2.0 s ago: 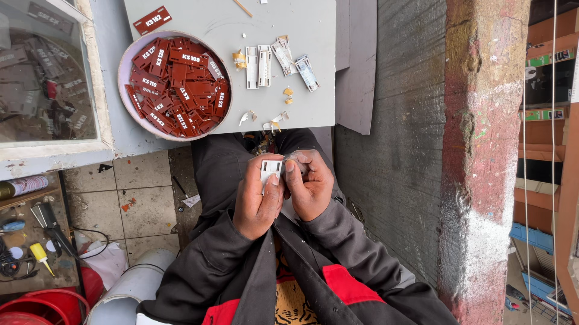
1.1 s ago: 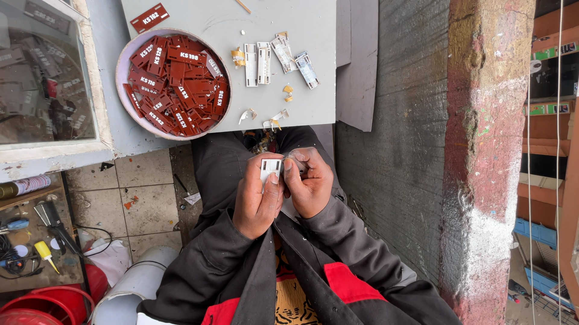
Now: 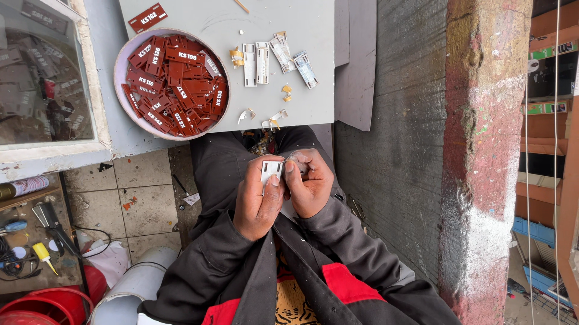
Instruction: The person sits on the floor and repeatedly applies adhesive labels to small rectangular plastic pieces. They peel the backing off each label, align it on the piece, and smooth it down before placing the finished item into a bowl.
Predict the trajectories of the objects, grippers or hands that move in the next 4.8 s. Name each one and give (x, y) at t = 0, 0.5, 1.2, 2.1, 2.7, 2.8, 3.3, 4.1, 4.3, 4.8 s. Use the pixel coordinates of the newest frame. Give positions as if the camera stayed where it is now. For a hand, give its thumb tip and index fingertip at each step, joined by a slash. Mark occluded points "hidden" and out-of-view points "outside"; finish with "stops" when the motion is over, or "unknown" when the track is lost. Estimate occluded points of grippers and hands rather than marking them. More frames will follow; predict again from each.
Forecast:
red plastic tag KS 154: (271, 177) (271, 176) (272, 176) (273, 174) (273, 173) (274, 173) (257, 163) (265, 159) (266, 162) (260, 158)
small metal blade: (298, 166) (295, 165) (297, 165) (295, 170) (295, 170) (295, 171) (295, 171) (290, 158) (288, 162) (300, 154)
white and yellow backing paper: hidden hidden hidden hidden (275, 177) (275, 177) (258, 169) (269, 169) (269, 172) (275, 165)
left hand: (271, 178)/(282, 161) (269, 173)/(281, 156) (270, 173)/(282, 155) (273, 176)/(279, 151) (259, 162)/(292, 161) (260, 164)/(291, 164) (243, 151)/(268, 147) (252, 148)/(274, 140) (259, 149)/(269, 145) (253, 149)/(257, 150)
right hand: (290, 160)/(290, 165) (285, 160)/(288, 164) (288, 159)/(290, 163) (282, 169)/(285, 173) (277, 187)/(281, 183) (280, 186)/(282, 183) (292, 176)/(287, 171) (277, 169)/(275, 164) (274, 173)/(273, 168) (290, 162)/(290, 159)

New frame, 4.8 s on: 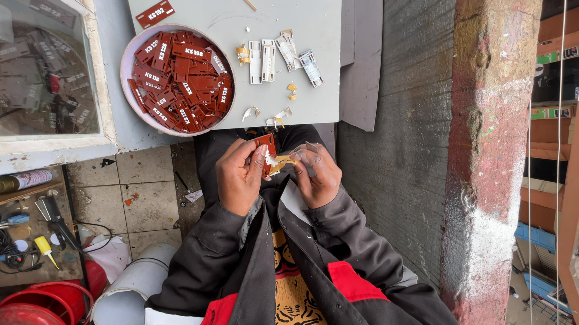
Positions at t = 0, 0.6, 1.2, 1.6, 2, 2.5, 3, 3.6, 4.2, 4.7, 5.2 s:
red plastic tag KS 154: (265, 155) (255, 151) (266, 163) (269, 162) (273, 153) (272, 153) (277, 155) (274, 156) (275, 159) (283, 161) (281, 162)
small metal blade: (306, 152) (294, 150) (295, 147) (338, 114) (301, 146) (302, 147) (302, 147) (300, 153) (306, 150) stops
white and yellow backing paper: (280, 162) (262, 156) (270, 157) (290, 114) stops
left hand: (258, 146)/(262, 147) (247, 141)/(250, 146) (263, 155)/(266, 150) (261, 151)/(270, 146) (272, 154)/(275, 144) (273, 154)/(278, 144) (274, 159)/(280, 146) (273, 160)/(276, 149) (268, 164)/(274, 154) (274, 168)/(282, 158) (276, 167)/(284, 159)
right hand: (295, 160)/(295, 156) (264, 176)/(278, 160) (280, 157)/(280, 152) (325, 128)/(323, 107) (277, 159)/(283, 153) (282, 158)/(282, 152) (281, 156)/(285, 156) (279, 160)/(282, 156) (281, 161)/(286, 154) stops

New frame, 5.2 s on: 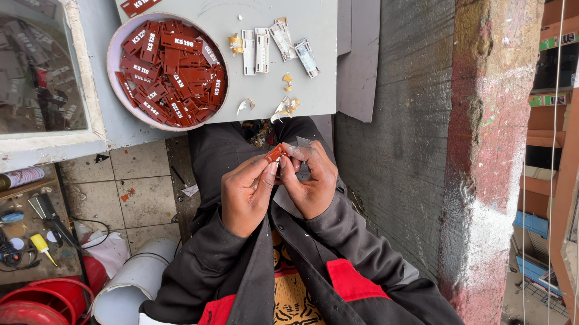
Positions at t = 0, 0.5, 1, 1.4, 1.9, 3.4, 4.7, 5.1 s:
left hand: (272, 163)/(281, 154) (272, 165)/(280, 160) (270, 163)/(275, 158) (267, 164)/(272, 161) (268, 164)/(273, 163) (266, 161)/(274, 153) (258, 159)/(275, 149) (266, 161)/(284, 168)

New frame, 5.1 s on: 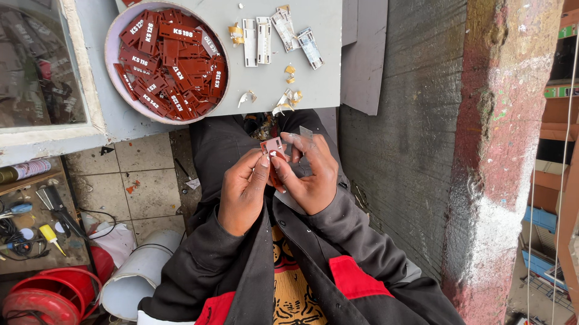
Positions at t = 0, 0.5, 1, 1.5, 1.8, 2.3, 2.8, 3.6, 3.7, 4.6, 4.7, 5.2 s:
red plastic tag KS 154: (275, 162) (273, 165) (268, 163) (268, 163) (268, 164) (270, 163) (270, 165) (266, 163) (265, 163) (263, 111) (225, 82) (163, 37)
left hand: (265, 157)/(284, 164) (259, 158)/(273, 170) (265, 161)/(281, 165) (267, 162)/(280, 165) (267, 162)/(279, 165) (269, 163)/(281, 165) (268, 166)/(280, 167) (269, 169)/(282, 162) (269, 167)/(281, 160) (258, 161)/(259, 155) (256, 162)/(250, 162) (231, 171)/(230, 155)
right hand: (273, 158)/(285, 135) (284, 146)/(286, 147) (285, 150)/(288, 154) (283, 151)/(286, 157) (283, 152)/(287, 157) (284, 151)/(287, 158) (282, 152)/(286, 159) (306, 144)/(296, 139) (312, 142)/(295, 149) (285, 100)/(282, 106) (265, 85)/(258, 88) (261, 59)/(279, 59)

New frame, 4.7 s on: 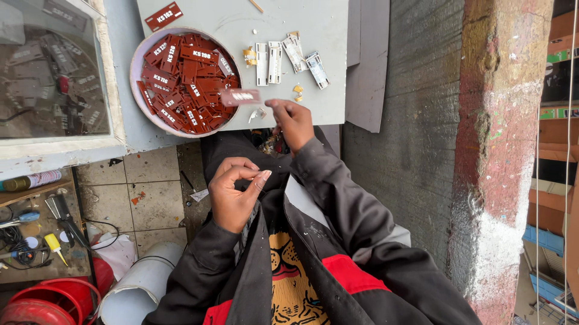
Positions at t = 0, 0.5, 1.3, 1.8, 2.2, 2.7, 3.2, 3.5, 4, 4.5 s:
red plastic tag KS 154: (241, 97) (191, 56) stops
red plastic tag with white paper covering: (275, 62) (275, 62) (282, 72) (257, 160) (254, 172) (276, 192) (272, 198) (272, 201) stops
small metal blade: hidden hidden hidden (300, 154) (293, 173) (303, 175) (297, 181) (300, 187) stops
left hand: (266, 171)/(261, 171) (242, 180)/(242, 165) (248, 174)/(250, 162) (269, 163)/(268, 154) (270, 177)/(274, 172) (280, 195)/(283, 175) (275, 189)/(284, 186) (273, 193)/(284, 183) stops
right hand: (275, 101)/(268, 104) (270, 78)/(287, 78) (280, 92)/(291, 87) (294, 170)/(282, 150) (301, 180)/(292, 170) (305, 178)/(298, 165) (299, 183)/(297, 179) (295, 188)/(295, 188) (294, 186)/(293, 186) (293, 190)/(294, 191)

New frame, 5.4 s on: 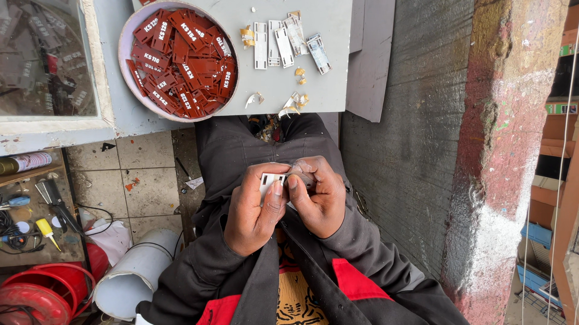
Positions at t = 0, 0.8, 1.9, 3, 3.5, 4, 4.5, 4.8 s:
red plastic tag with white paper covering: (271, 190) (273, 189) (275, 189) (280, 183) (279, 177) (272, 175) (260, 175) (255, 171)
left hand: (275, 186)/(288, 171) (273, 183)/(283, 152) (275, 183)/(286, 152) (273, 186)/(286, 150) (266, 177)/(294, 150) (262, 172)/(289, 158) (244, 159)/(276, 163) (240, 156)/(270, 161)
right hand: (292, 176)/(293, 178) (289, 175)/(291, 179) (294, 174)/(294, 179) (286, 191)/(290, 188) (278, 178)/(287, 159) (286, 183)/(285, 180) (286, 192)/(287, 191) (293, 187)/(293, 186)

